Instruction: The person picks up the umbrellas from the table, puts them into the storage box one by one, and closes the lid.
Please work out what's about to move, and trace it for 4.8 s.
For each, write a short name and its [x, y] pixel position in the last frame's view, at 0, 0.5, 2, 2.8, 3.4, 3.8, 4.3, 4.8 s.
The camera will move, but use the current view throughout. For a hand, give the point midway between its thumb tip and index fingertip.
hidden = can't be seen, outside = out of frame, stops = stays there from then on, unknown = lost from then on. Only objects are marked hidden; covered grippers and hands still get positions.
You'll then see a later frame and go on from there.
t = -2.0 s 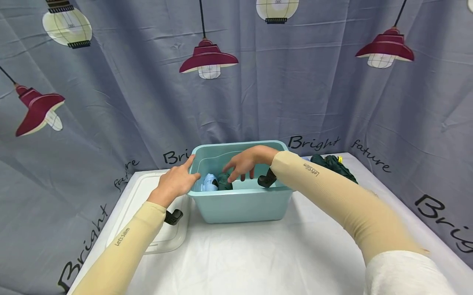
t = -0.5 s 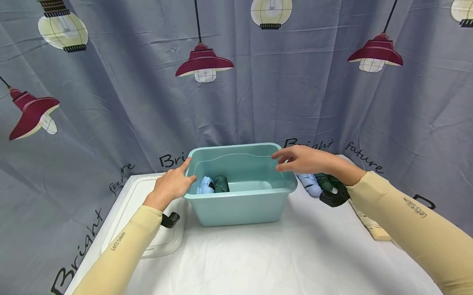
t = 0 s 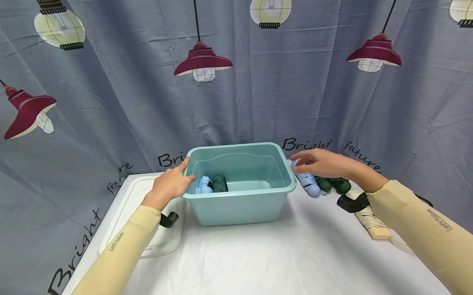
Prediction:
beige folded umbrella: [371, 219] [371, 219] [371, 219] [371, 219] [371, 219] [371, 219] [371, 219] [363, 212]
right hand: [297, 166] [308, 170] [351, 181] [357, 189] [361, 197] [361, 198] [361, 196] [366, 196]

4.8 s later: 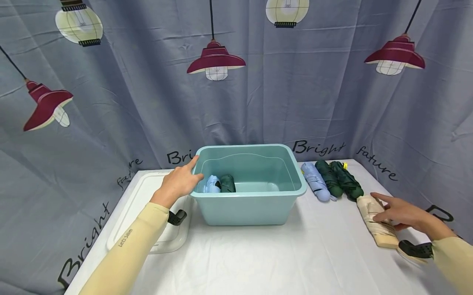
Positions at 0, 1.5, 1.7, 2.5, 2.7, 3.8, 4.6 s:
beige folded umbrella: [378, 221] [366, 220] [364, 219] [355, 201] [349, 194] [317, 163] [280, 157]
right hand: [380, 204] [364, 202] [362, 202] [351, 183] [345, 177] [312, 147] [275, 143]

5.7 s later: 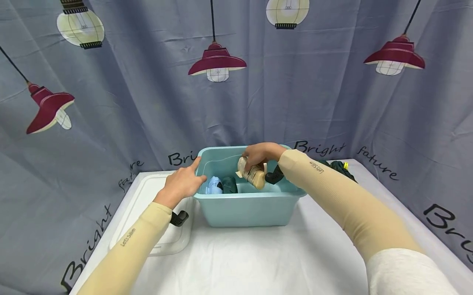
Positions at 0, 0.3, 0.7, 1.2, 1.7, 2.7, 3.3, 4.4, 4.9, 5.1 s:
beige folded umbrella: [252, 172] [248, 179] [246, 184] stops
right hand: [249, 166] [245, 172] [247, 184] [246, 190] [243, 184] [246, 175] [258, 168] [303, 146] [320, 146] [326, 146]

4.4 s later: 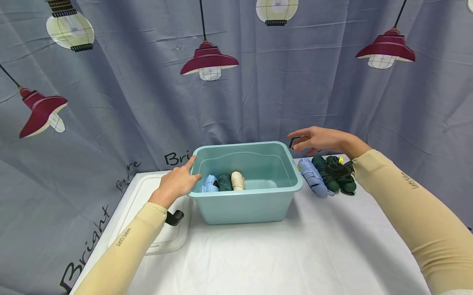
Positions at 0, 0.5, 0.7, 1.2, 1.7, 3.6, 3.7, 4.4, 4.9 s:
right hand: [296, 143] [313, 141] [319, 142] [329, 145] [335, 149] [341, 165] stops

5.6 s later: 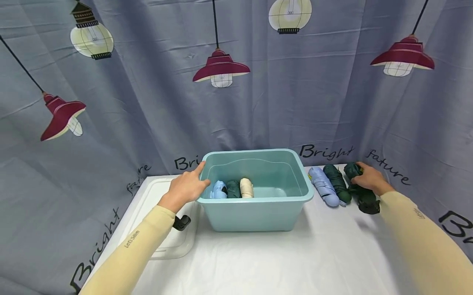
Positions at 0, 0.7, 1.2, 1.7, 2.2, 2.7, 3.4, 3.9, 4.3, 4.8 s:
dark green folded umbrella with yellow tag: [360, 186] [359, 173] [352, 167] [345, 163] [336, 158] [318, 155] [289, 159] [275, 169] [270, 176] [264, 182]
right hand: [363, 172] [362, 162] [353, 154] [345, 151] [336, 145] [318, 142] [287, 147] [271, 160] [267, 175] [261, 181]

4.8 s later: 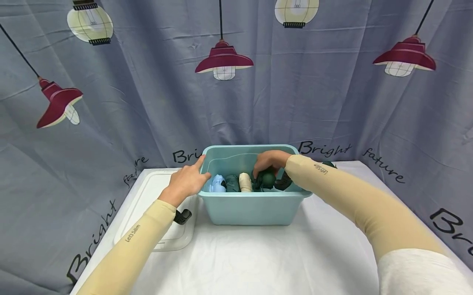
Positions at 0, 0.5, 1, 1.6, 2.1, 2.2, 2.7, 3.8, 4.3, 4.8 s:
right hand: [261, 177] [259, 183] [256, 184] [258, 179] [261, 170] [262, 169] [279, 155] [322, 147] [331, 151] [336, 156]

